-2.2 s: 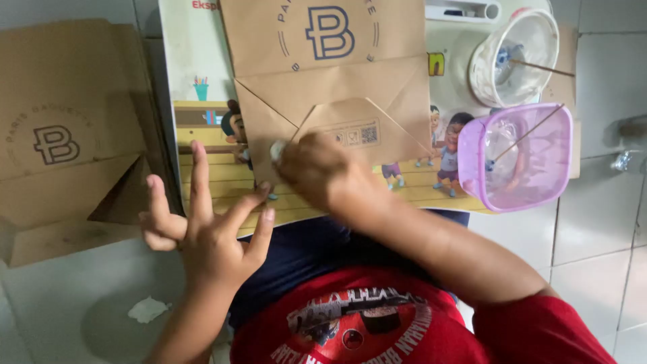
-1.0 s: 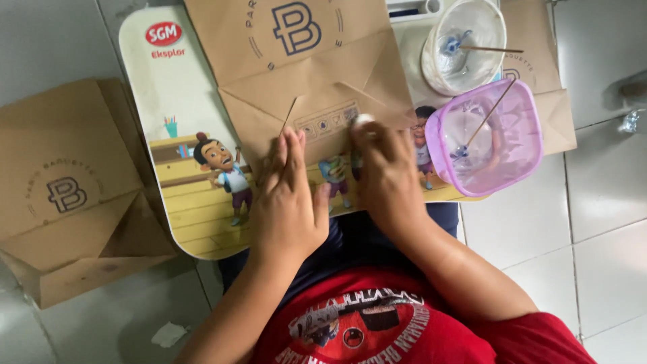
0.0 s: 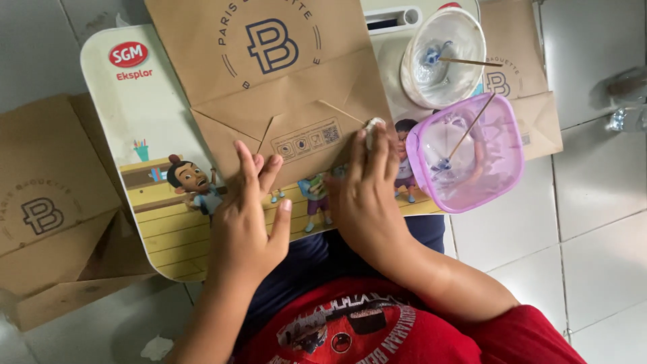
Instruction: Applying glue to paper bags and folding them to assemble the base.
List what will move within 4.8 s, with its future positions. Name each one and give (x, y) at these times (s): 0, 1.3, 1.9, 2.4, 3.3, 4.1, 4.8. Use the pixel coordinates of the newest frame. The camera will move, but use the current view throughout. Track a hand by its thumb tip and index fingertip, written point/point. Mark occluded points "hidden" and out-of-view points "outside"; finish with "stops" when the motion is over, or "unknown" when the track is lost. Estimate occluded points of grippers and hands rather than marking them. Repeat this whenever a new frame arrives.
brown paper bag with folded base: (283, 81) (218, 135) (188, 158) (191, 168) outside (503, 80) (526, 67)
left hand: (287, 204)/(243, 145) (165, 232)/(132, 211) (99, 232)/(116, 219) (61, 275)/(90, 232) (577, 249)/(564, 197) (498, 170)/(475, 129) (494, 236)/(489, 223)
right hand: (322, 180)/(355, 141) (317, 172)/(322, 133) (303, 155)/(295, 123) (338, 187)/(321, 143) outside (563, 95)/(562, 90) (625, 131)/(630, 122)

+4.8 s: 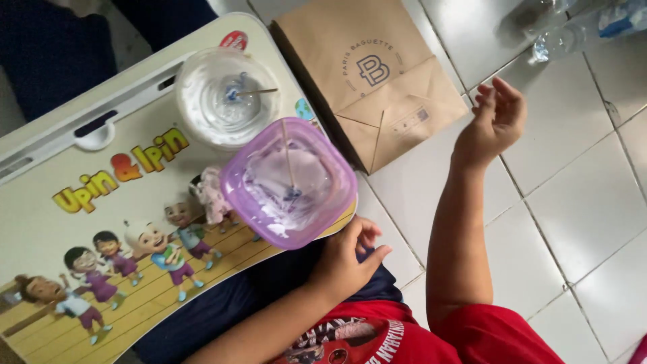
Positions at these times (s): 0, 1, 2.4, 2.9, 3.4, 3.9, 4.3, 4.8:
stack of brown paper bags with open bases: outside outside outside outside outside (11, 266) outside (45, 248)
left hand: (387, 249)/(378, 237) outside outside outside outside outside outside outside
right hand: (495, 94)/(495, 84) outside outside/(90, 321) outside outside (148, 256)/(81, 206) (127, 349)/(118, 323) (111, 312)/(32, 215)

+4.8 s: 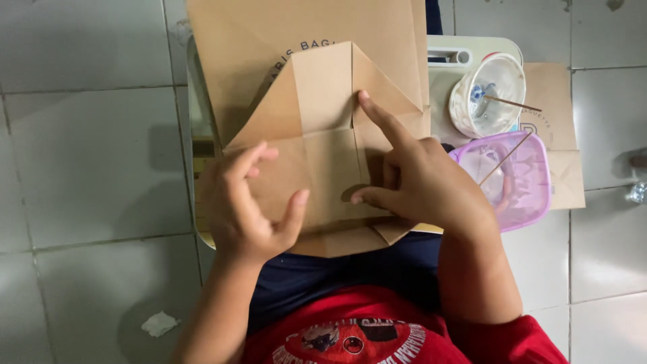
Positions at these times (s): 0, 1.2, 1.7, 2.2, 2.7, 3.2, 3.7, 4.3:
stack of brown paper bags with open bases: (318, 126) (318, 123) (314, 129) (325, 130) (325, 139) (317, 148) (312, 156) (311, 148)
left hand: (300, 190)/(261, 148) (244, 173)/(206, 131) (191, 198)/(191, 137) (161, 104)/(89, 75) (195, 178)/(204, 199) (237, 256)/(190, 144) (221, 195)/(196, 124) (229, 186)/(198, 116)
right hand: (352, 202)/(364, 98) (339, 217)/(303, 192) (315, 217)/(266, 174) (312, 208)/(277, 183) (310, 248)/(278, 253) (282, 263)/(256, 258) (312, 237)/(272, 151) (323, 237)/(277, 152)

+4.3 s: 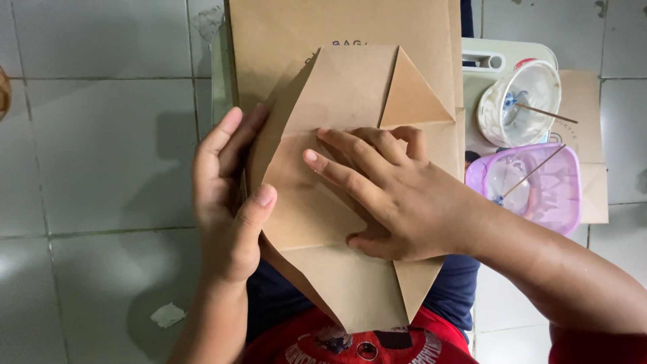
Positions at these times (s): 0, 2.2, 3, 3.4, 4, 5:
stack of brown paper bags with open bases: (346, 152) (297, 126) (367, 126) (353, 130) (356, 133) (362, 156)
thin wooden glue brush: (532, 173) (548, 180) (536, 178) (537, 177) (555, 176) (392, 196)
left hand: (267, 189)/(235, 114) (194, 220)/(181, 119) (282, 202)/(251, 123) (254, 206)/(234, 124) (244, 206)/(238, 124) (266, 192)/(248, 114)
right hand: (349, 242)/(311, 155) (603, 174)/(616, 181) (609, 175)/(618, 181) (611, 173)/(616, 179) (619, 167)/(613, 177) (454, 220)/(454, 192)

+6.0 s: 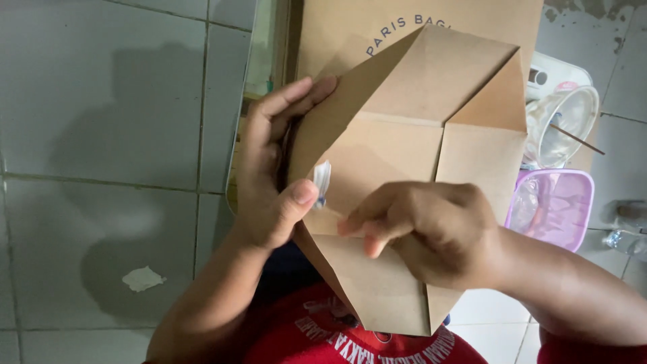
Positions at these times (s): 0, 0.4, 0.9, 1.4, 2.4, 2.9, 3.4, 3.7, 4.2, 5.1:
stack of brown paper bags with open bases: (399, 147) (398, 146) (395, 161) (403, 167) (414, 144) (424, 146) (428, 159) (428, 157) (433, 168) (426, 175)
thin wooden glue brush: (339, 215) (342, 195) (351, 136) (347, 169) (346, 200) (352, 179) (598, 213) (567, 218) (531, 216) (531, 216)
left hand: (310, 192)/(306, 85) (313, 196)/(309, 87) (307, 208)/(306, 94) (311, 211)/(308, 97) (313, 197)/(308, 90) (319, 200)/(310, 89) (320, 190)/(310, 87) (325, 182)/(313, 82) (340, 185)/(321, 82) (361, 184)/(331, 93)
right hand: (372, 225)/(379, 240) (404, 193)/(368, 186) (410, 156)/(387, 182) (381, 214)/(396, 226) (412, 240)/(402, 247) (406, 221)/(402, 241) outside (628, 230)/(641, 243) (631, 242)/(636, 261) (401, 231)/(428, 142)

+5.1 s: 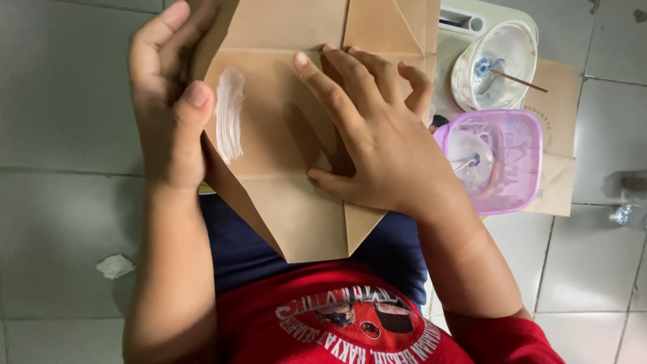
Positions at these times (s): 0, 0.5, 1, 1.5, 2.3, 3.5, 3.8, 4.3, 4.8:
stack of brown paper bags with open bases: (308, 101) (306, 93) (301, 84) (303, 77) (319, 85) (316, 77) (324, 76) (325, 75) (333, 72)
thin wooden glue brush: (465, 165) (465, 165) (465, 165) hidden hidden (517, 149) (512, 146) (522, 147) (502, 143)
left hand: (205, 92)/(181, 12) (201, 94)/(181, 11) (203, 88)/(179, 4) (200, 84)/(178, 3) (223, 95)/(198, 15) (220, 101)/(202, 21) (253, 97)/(247, 20) (239, 96)/(243, 18) (258, 97)/(254, 11)
right hand: (315, 178)/(301, 63) (314, 181)/(302, 57) (313, 176)/(307, 49) (331, 185)/(353, 64) (444, 181)/(455, 184) (547, 162)/(561, 164) (555, 163)/(545, 168) (554, 153)/(554, 171) (529, 149)/(549, 172)

